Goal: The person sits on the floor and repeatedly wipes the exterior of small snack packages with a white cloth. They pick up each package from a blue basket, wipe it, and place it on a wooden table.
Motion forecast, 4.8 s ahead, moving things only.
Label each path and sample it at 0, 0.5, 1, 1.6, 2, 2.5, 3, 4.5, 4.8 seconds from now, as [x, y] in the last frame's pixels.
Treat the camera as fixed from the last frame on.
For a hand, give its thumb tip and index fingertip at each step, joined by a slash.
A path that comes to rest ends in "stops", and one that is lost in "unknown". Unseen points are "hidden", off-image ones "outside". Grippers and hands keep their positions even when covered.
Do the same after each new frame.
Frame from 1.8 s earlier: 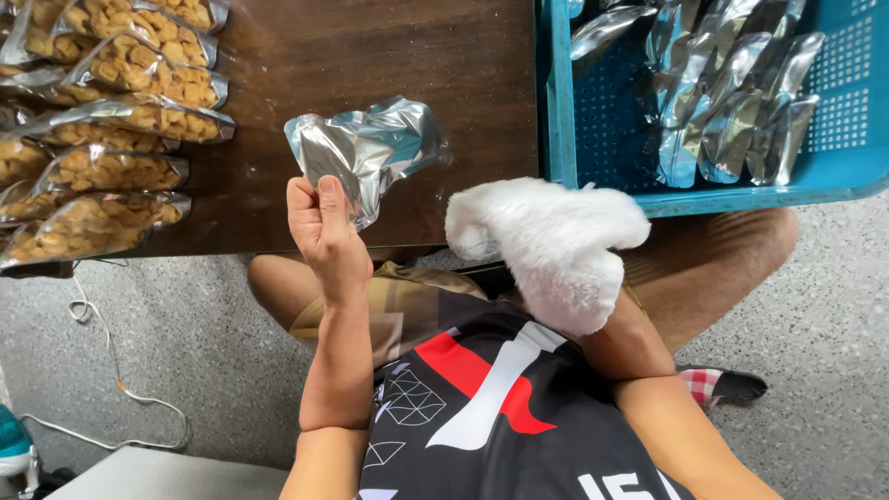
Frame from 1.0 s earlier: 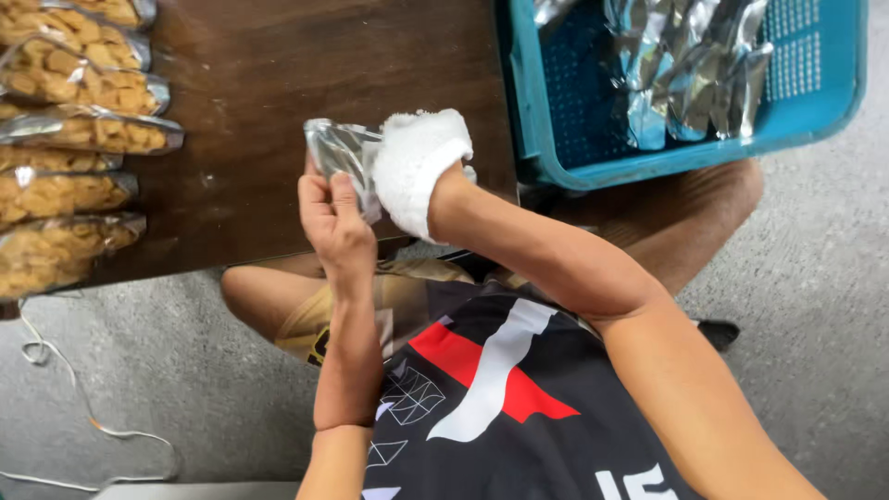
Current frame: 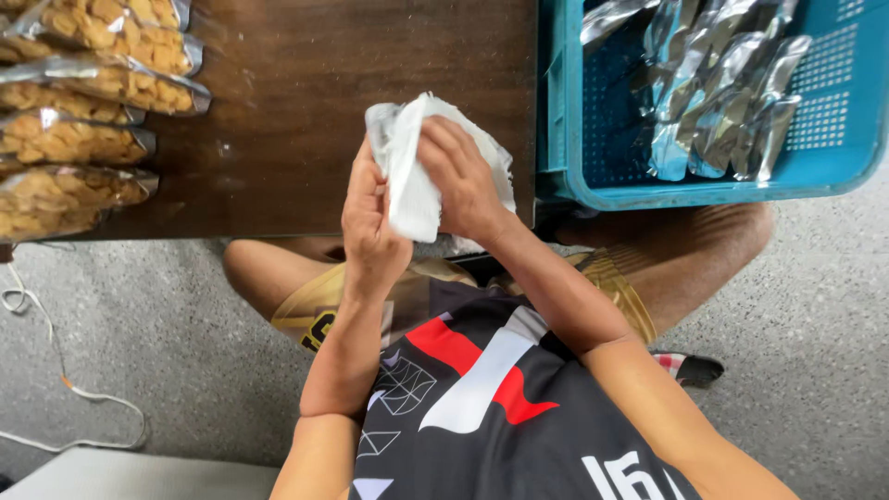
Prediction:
white cloth: [433, 164] [482, 144] [483, 149] [487, 152] [456, 164] [489, 179] [483, 180] [478, 184] [469, 187]
silver and clear snack pouch: [389, 150] [431, 154] [443, 151] [431, 151] [435, 171] [430, 169] [414, 169] [419, 177] [399, 185]
left hand: [399, 175]/[389, 130] [405, 176]/[411, 180] [381, 191]/[389, 181] [436, 188]/[399, 139] [439, 193]/[405, 161] [415, 154]/[409, 130] [404, 134]/[403, 127] [459, 166]/[447, 164] [437, 176]/[434, 169]
right hand: [409, 190]/[416, 136] [424, 178]/[440, 124] [435, 182]/[458, 101] [449, 188]/[447, 168] [436, 177]/[429, 148] [470, 171]/[470, 152] [466, 184]/[459, 148] [470, 179]/[468, 172] [457, 198]/[456, 181]

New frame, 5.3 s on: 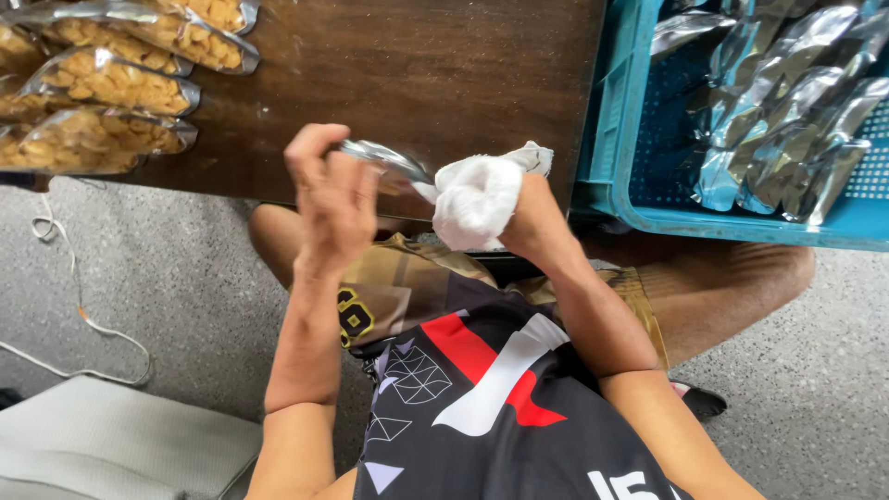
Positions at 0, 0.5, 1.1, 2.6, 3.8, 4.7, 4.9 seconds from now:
white cloth: [482, 197] [627, 162] [768, 170] [608, 150] [537, 186] [541, 163] [539, 159]
silver and clear snack pouch: [382, 167] [168, 87] [186, 84] stops
silver and clear snack pouch: [739, 50] hidden hidden [538, 160] [454, 170] [468, 155] [469, 147]
left hand: [366, 170]/[357, 176] [97, 88]/[112, 90] [654, 82]/[641, 88] [526, 183]/[497, 201] [486, 194]/[468, 137] [494, 168]/[463, 135] [483, 126]/[454, 119]
right hand: [465, 206]/[459, 186] [669, 125]/[640, 100] [828, 175]/[803, 143] [507, 180]/[531, 132] [491, 214]/[479, 183] [507, 173]/[509, 150] [510, 170]/[508, 152]

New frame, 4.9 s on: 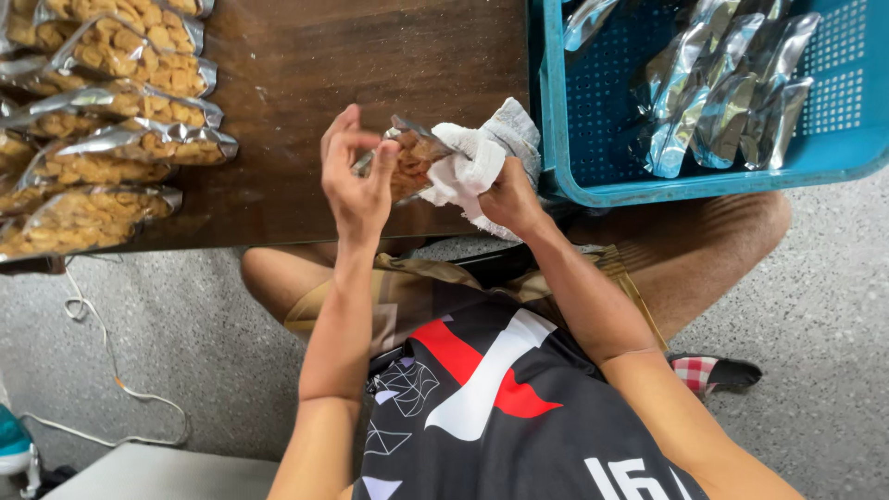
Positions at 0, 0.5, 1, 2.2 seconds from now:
white cloth: [482, 160] [477, 163] [484, 158] [454, 179]
silver and clear snack pouch: [407, 160] [416, 152] [393, 179] [366, 199]
left hand: [408, 139]/[384, 136] [418, 132]/[416, 142] [461, 156]/[426, 169] [395, 213]/[322, 178]
right hand: [456, 174]/[451, 158] [448, 193]/[443, 165] [463, 192]/[461, 177] [448, 196]/[440, 172]

